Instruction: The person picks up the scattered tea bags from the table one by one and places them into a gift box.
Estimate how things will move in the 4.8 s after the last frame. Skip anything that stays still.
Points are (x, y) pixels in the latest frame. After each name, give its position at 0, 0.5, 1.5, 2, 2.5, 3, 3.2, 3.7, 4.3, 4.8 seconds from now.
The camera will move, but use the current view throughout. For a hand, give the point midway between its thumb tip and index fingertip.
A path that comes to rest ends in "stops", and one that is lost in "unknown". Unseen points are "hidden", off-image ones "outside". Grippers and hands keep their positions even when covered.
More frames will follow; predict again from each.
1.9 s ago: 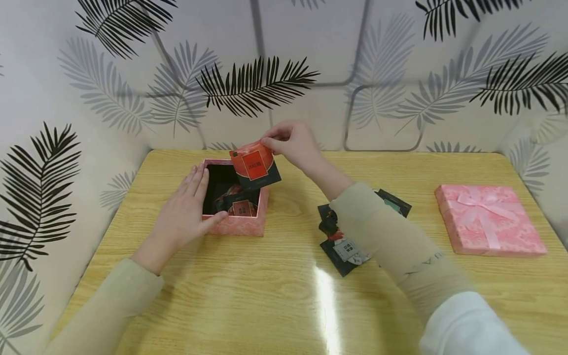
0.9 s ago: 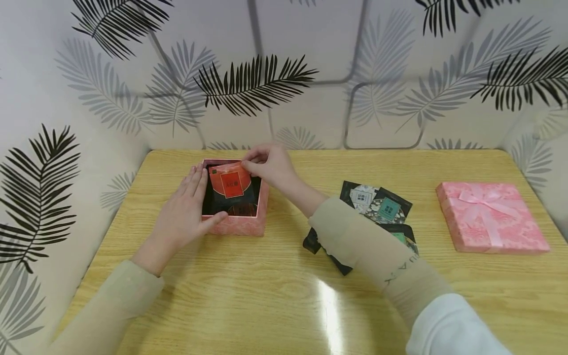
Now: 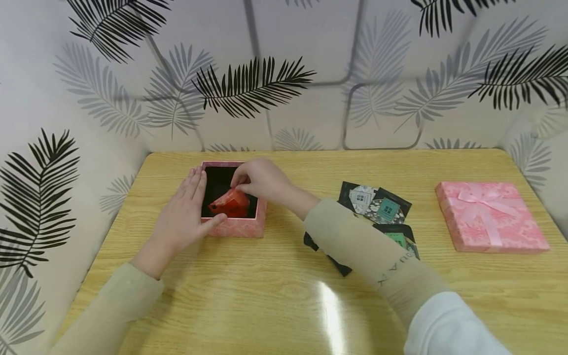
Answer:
right hand: (241, 187) (242, 187) (254, 178) (282, 176) (319, 172) (348, 172) (360, 173) (381, 177) (383, 187) (382, 192)

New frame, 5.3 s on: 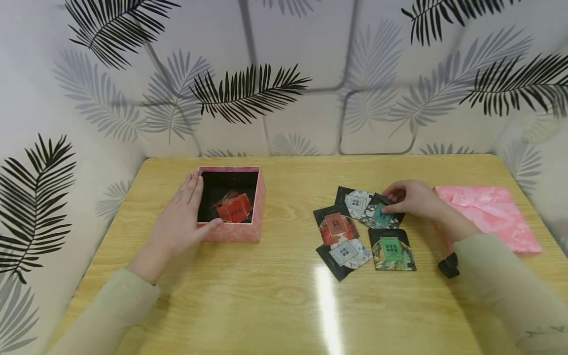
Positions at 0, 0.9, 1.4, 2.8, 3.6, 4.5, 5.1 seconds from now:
teal and black tea bag: (382, 215) (389, 206) (388, 185) (297, 161) (243, 176) (233, 209) (236, 212)
right hand: (375, 202) (381, 186) (380, 165) (299, 140) (253, 154) (236, 189) (235, 198)

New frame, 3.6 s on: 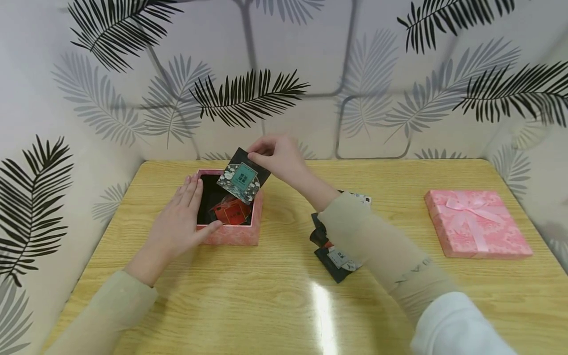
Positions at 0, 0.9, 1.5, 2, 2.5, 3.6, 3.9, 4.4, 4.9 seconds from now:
teal and black tea bag: (243, 177) (232, 211) (235, 215) (239, 215) stops
right hand: (253, 157) (235, 191) (233, 200) (236, 197) (241, 189) (304, 164) (325, 163) (350, 171) (358, 183)

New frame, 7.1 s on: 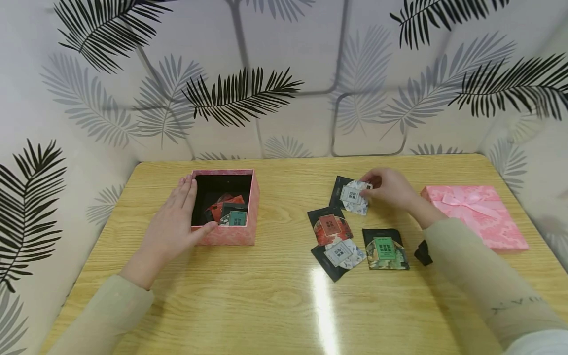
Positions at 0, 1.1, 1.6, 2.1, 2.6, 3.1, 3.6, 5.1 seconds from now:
white-grey and black tea bag: (351, 195) (344, 173) (323, 169) (301, 166) (271, 167) (242, 181) (227, 192) (229, 208)
right hand: (356, 187) (349, 164) (331, 158) (310, 154) (283, 154) (255, 166) (240, 175) (239, 193)

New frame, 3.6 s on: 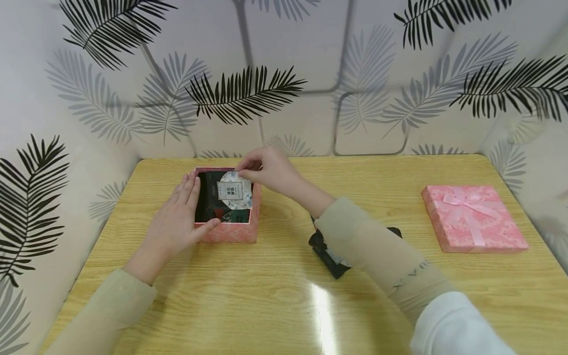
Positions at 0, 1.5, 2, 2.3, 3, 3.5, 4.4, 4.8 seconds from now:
white-grey and black tea bag: (230, 190) (231, 206) (236, 210) stops
right hand: (243, 173) (241, 191) (242, 187) (249, 180) (284, 168) (310, 170) (333, 188) (335, 199)

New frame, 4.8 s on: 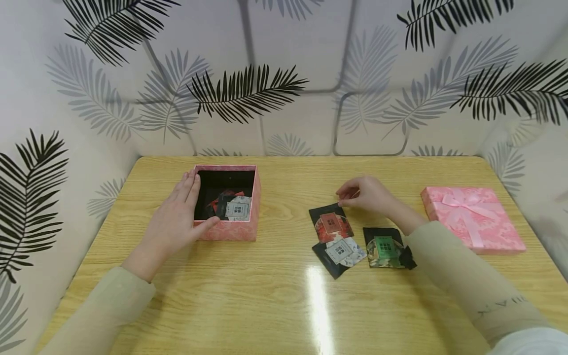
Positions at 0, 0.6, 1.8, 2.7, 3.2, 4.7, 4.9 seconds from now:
red floral and black tea bag: (330, 222) (332, 223) (340, 219) (320, 194) (296, 183) (231, 182) (228, 188)
right hand: (335, 198) (333, 204) (340, 193) (324, 168) (305, 156) (249, 159) (246, 167)

